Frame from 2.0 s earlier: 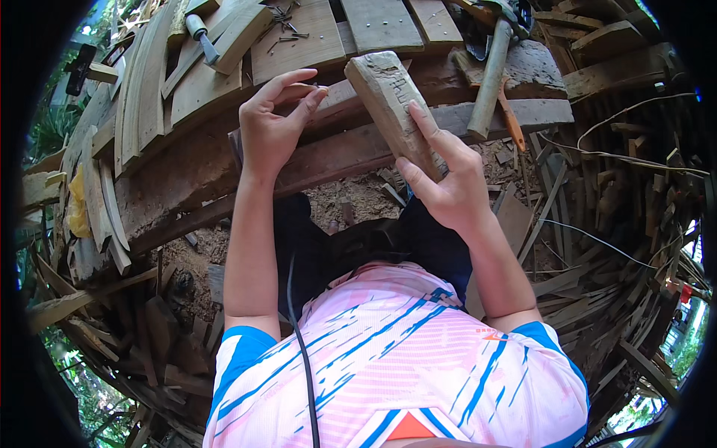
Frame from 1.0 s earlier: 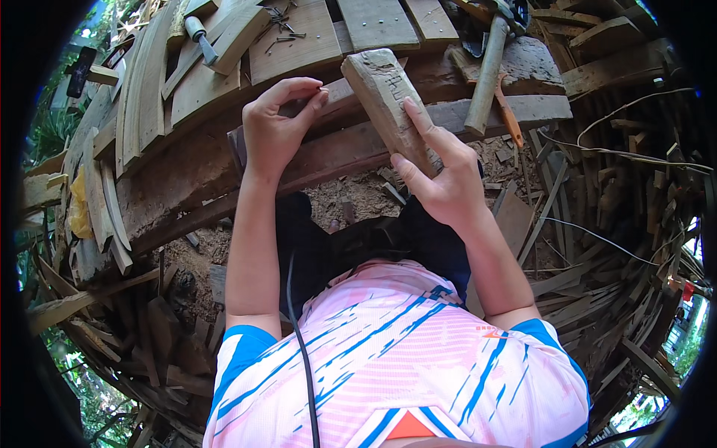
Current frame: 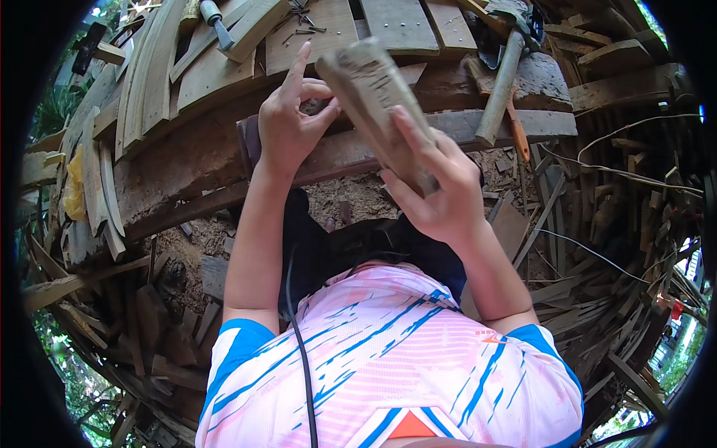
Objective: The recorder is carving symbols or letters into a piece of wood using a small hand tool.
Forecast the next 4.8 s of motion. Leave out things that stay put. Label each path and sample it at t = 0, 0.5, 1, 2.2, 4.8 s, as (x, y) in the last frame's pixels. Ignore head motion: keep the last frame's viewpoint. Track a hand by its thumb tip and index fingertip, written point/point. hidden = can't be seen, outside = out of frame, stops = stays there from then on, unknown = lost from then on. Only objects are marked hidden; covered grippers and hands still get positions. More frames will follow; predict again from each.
wooden block with handwritten letters: (379, 114) (412, 114) (412, 112) (383, 124) (400, 100)
left hand: (340, 101)/(310, 43) (330, 88)/(329, 80) (335, 92)/(337, 83) (350, 110)/(351, 95) (340, 92)/(343, 82)
right hand: (389, 179)/(392, 112) (414, 165)/(427, 106) (412, 164)/(426, 103) (396, 188)/(395, 125) (411, 151)/(418, 92)

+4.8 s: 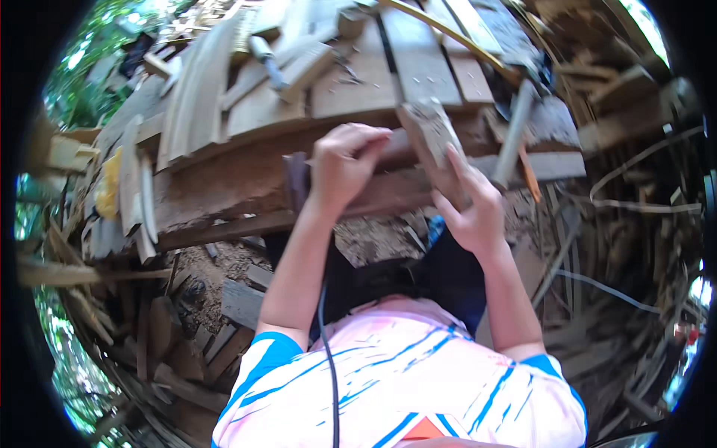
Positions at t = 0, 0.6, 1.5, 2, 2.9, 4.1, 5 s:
wooden block with handwritten letters: (435, 151) (446, 155) (445, 165) (443, 175) (464, 172) (446, 156) (412, 155)
left hand: (384, 140)/(388, 131) (384, 145)/(391, 133) (395, 157)/(395, 127) (398, 153)/(383, 124) (402, 143)/(403, 132) (384, 141)/(389, 131) (363, 147)/(351, 105)
right hand: (441, 197)/(451, 146) (447, 202)/(462, 148) (448, 214)/(458, 167) (440, 226)/(450, 175) (462, 210)/(475, 164) (443, 201)/(463, 150) (406, 214)/(423, 148)

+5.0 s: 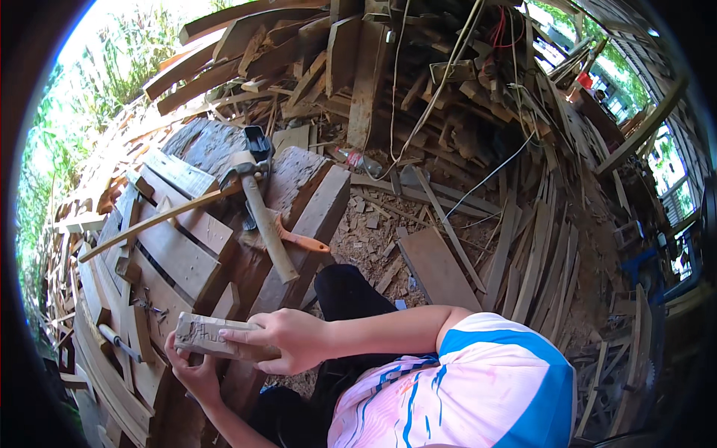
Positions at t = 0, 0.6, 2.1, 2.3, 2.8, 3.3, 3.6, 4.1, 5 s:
wooden block with handwritten letters: (222, 338) (235, 318) (236, 310) (236, 310) (236, 311) (228, 335) (228, 340) (242, 312) (241, 313)
left hand: (211, 346)/(177, 330) (200, 340)/(193, 334) (205, 333)/(200, 327) (206, 333)/(200, 327) (209, 333)/(195, 323) (209, 333)/(170, 320) (208, 333)/(171, 320) (198, 331)/(191, 323) (200, 328)/(194, 321)
right hand: (264, 368)/(219, 329) (266, 349)/(234, 309) (268, 329)/(238, 294) (268, 329)/(237, 293) (267, 332)/(238, 295) (272, 355)/(227, 321) (272, 356)/(232, 324) (274, 337)/(245, 297) (273, 338)/(243, 298)

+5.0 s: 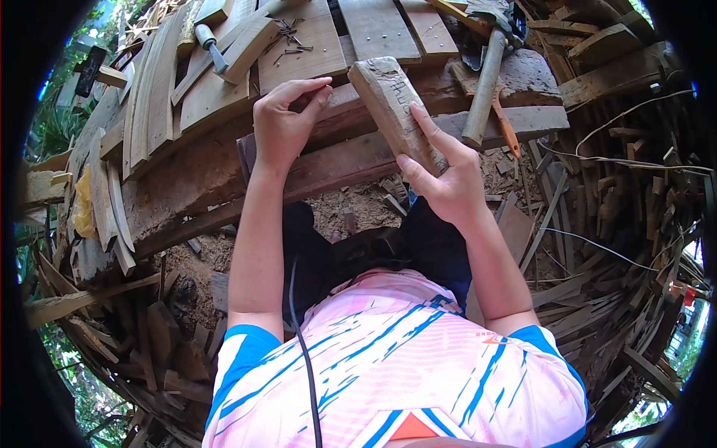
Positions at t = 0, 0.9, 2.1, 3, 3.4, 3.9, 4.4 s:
wooden block with handwritten letters: (397, 115) (391, 102) (386, 103) (393, 115) (393, 115) (369, 110) (397, 109)
left hand: (326, 92)/(326, 80) (331, 90)/(305, 61) (330, 91)/(304, 69) (322, 89)/(293, 68) stops
right hand: (402, 165)/(413, 106) (397, 160)/(406, 96) (393, 164)/(410, 93) (400, 163)/(410, 108) (400, 164)/(411, 109) (381, 172)/(385, 99) (401, 160)/(414, 103)

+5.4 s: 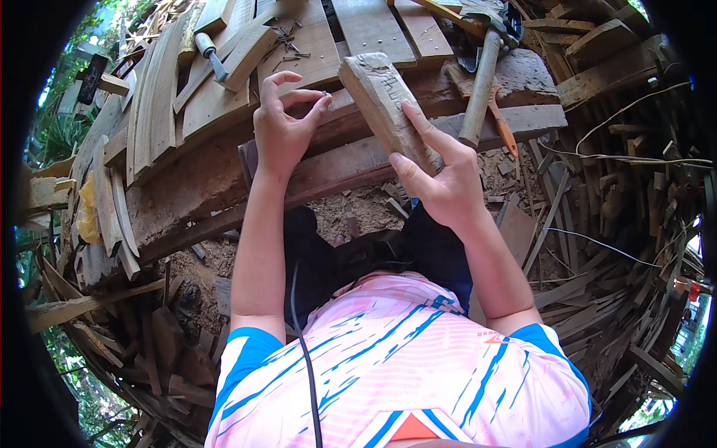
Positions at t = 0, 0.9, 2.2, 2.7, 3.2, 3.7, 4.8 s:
wooden block with handwritten letters: (389, 113) (390, 107) (363, 121) (390, 113) (394, 117) (364, 111) (398, 114)
right hand: (397, 163)/(406, 105) (395, 153)/(406, 96) (381, 175)/(379, 112) (397, 162)/(407, 106) (400, 161)/(411, 107) (380, 172)/(384, 101) (402, 159)/(415, 108)

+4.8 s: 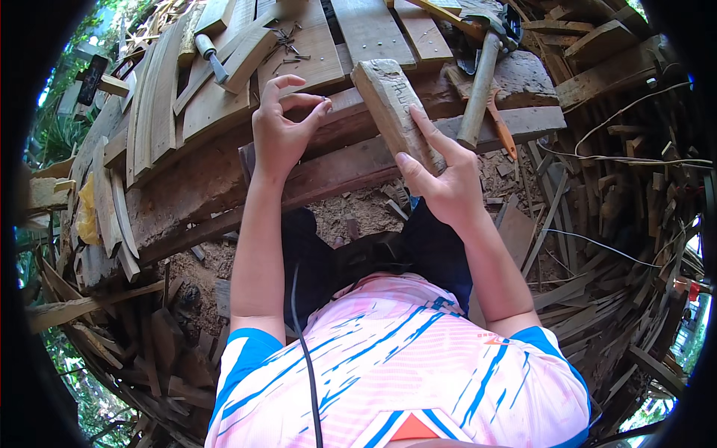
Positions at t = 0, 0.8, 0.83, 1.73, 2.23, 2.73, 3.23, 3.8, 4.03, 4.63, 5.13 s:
wooden block with handwritten letters: (397, 116) (373, 101) (365, 100) (396, 110) (395, 112) (373, 107) (367, 126) (390, 118) (389, 119) (391, 105) (390, 116)
left hand: (325, 105)/(301, 84) (328, 105)/(301, 84) (328, 105)/(301, 83) (325, 104)/(320, 94) (325, 106)/(322, 98) (329, 110)/(303, 69) (328, 108)/(304, 70) (326, 106)/(323, 98) (326, 106)/(324, 100) (321, 100)/(310, 81) (323, 95)/(318, 86)
right hand: (401, 161)/(414, 110) (382, 166)/(395, 94) (377, 166)/(389, 92) (402, 151)/(414, 102) (400, 154)/(412, 101) (386, 172)/(405, 98) (377, 174)/(381, 113) (396, 159)/(409, 108) (396, 163)/(407, 111) (397, 148)/(410, 95) (397, 158)/(410, 107)

